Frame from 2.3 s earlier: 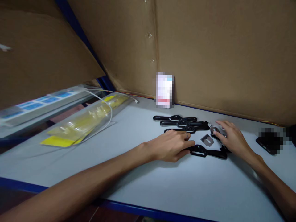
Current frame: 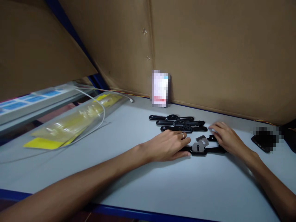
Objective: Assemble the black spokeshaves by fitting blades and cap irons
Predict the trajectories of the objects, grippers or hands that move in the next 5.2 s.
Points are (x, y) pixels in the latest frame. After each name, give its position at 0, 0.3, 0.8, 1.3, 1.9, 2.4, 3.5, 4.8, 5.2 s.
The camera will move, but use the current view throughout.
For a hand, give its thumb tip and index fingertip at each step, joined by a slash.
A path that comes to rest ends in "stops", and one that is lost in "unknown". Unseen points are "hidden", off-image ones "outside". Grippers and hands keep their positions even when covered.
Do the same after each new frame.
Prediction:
black spokeshave body: (199, 151) (200, 151) (199, 151) (199, 152) (199, 152) (200, 151) (197, 151) (202, 159) (202, 159)
black cap iron: (212, 139) (212, 139) (213, 138) (199, 148) (199, 149) (199, 149) (196, 148) (201, 157) (201, 157)
silver thumb screw: hidden (221, 143) hidden hidden (221, 141) (206, 138) (196, 144) (199, 152) (200, 152)
silver thumb screw: (210, 128) (218, 131) stops
left hand: (190, 154)/(182, 147) (191, 153)/(181, 148) (190, 153)/(182, 148) (188, 154)/(183, 147) (189, 153)/(182, 148) (188, 151)/(183, 148) (190, 152)/(184, 147) (194, 157)/(187, 154) (195, 158)/(187, 155)
right hand: (214, 132)/(207, 132) (220, 131)/(216, 130) (212, 140)/(213, 140) (202, 139)/(199, 140) (225, 143)/(219, 144) (210, 135)/(205, 139) (200, 145)/(192, 146) (202, 152)/(201, 155) (203, 152)/(206, 155)

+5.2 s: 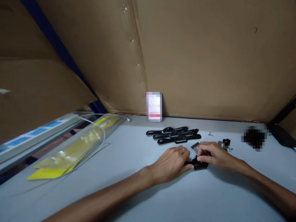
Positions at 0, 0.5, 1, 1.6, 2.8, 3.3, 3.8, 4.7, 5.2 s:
left hand: (192, 165)/(185, 163) (192, 166)/(184, 165) (192, 169)/(185, 166) (193, 166)/(195, 156) (193, 166)/(193, 160) (193, 166)/(194, 159) stops
right hand: (199, 157)/(201, 159) (200, 155)/(201, 163) (201, 159)/(194, 158) (200, 156)/(202, 163) (199, 155)/(199, 161) (201, 162)/(202, 170) (201, 159)/(201, 166) (204, 155)/(198, 159) (204, 155)/(200, 161)

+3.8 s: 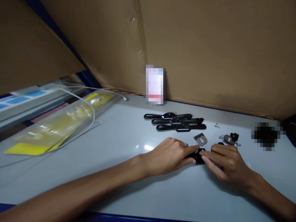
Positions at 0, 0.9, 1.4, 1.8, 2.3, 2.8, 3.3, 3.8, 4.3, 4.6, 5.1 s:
left hand: (195, 159)/(196, 150) (195, 158)/(193, 150) (193, 158)/(194, 150) (193, 159)/(188, 155) (192, 159)/(187, 155) (193, 159)/(192, 152) (195, 159)/(191, 151) (194, 157)/(195, 149) (194, 158)/(191, 152) stops
right hand: (206, 155)/(204, 161) (209, 149)/(201, 152) (208, 150)/(202, 155) (209, 149)/(202, 154) (209, 149)/(203, 154) (210, 151)/(202, 155) (210, 151)/(204, 157) (209, 152)/(205, 157) (210, 151)/(205, 156) (211, 149)/(204, 152) (210, 157)/(202, 160)

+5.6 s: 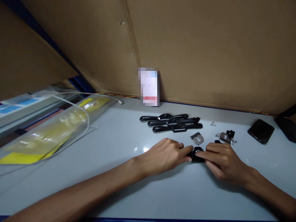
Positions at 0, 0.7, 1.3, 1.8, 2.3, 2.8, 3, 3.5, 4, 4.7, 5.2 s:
right hand: (206, 156)/(197, 157) (209, 152)/(198, 153) (214, 146)/(207, 152) (211, 151)/(207, 158) (212, 148)/(205, 152) (211, 150)/(197, 145) (210, 151)/(198, 150) (209, 151)/(199, 151) (203, 151)/(200, 156) (204, 150)/(194, 149) (200, 153)/(193, 150)

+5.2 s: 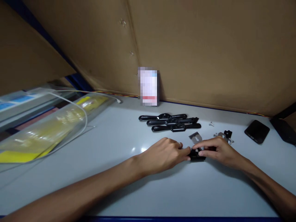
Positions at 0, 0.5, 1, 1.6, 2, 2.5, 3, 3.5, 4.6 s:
black spokeshave body: (197, 156) (196, 155) (196, 155) (196, 154) (198, 155) (201, 151) (222, 119) (227, 120) (226, 118)
black spokeshave body: (178, 128) (178, 128) (178, 128) (178, 128) (178, 128) (178, 128) (179, 127) (179, 128) (196, 165)
black cap iron: (196, 154) (195, 153) (195, 153) (195, 152) (197, 152) (201, 149) (223, 118) (228, 119) (226, 117)
silver thumb screw: (197, 150) (197, 149) (196, 149) (196, 149) (196, 150) (201, 151) (224, 117) (229, 118) (227, 116)
left hand: (188, 157)/(184, 154) (188, 156)/(183, 154) (189, 156)/(183, 154) (189, 156)/(183, 154) (189, 157)/(181, 155) (190, 154)/(185, 152) (177, 130)/(180, 121) (171, 131)/(177, 125) (182, 165)/(190, 164)
right hand: (198, 152)/(191, 149) (196, 151)/(197, 152) (196, 151)/(197, 151) (196, 150)/(200, 151) (212, 155)/(208, 155) (209, 153)/(209, 155) (225, 126)/(231, 130) (233, 125)/(233, 125) (200, 147)/(196, 145)

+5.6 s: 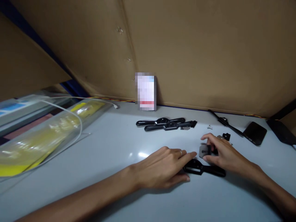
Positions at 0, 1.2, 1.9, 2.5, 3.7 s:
slotted steel blade: (204, 150) (197, 159) stops
black cap iron: (226, 136) (226, 136) (226, 136) (227, 130) (197, 163)
left hand: (187, 176)/(195, 158) (183, 164)/(184, 162) (182, 164)/(182, 166) (182, 164)/(183, 164) (183, 164)/(184, 164)
right hand: (206, 156)/(202, 144) (198, 154)/(197, 159) (222, 129)/(227, 137) (223, 132)/(223, 128) (218, 128)/(216, 129)

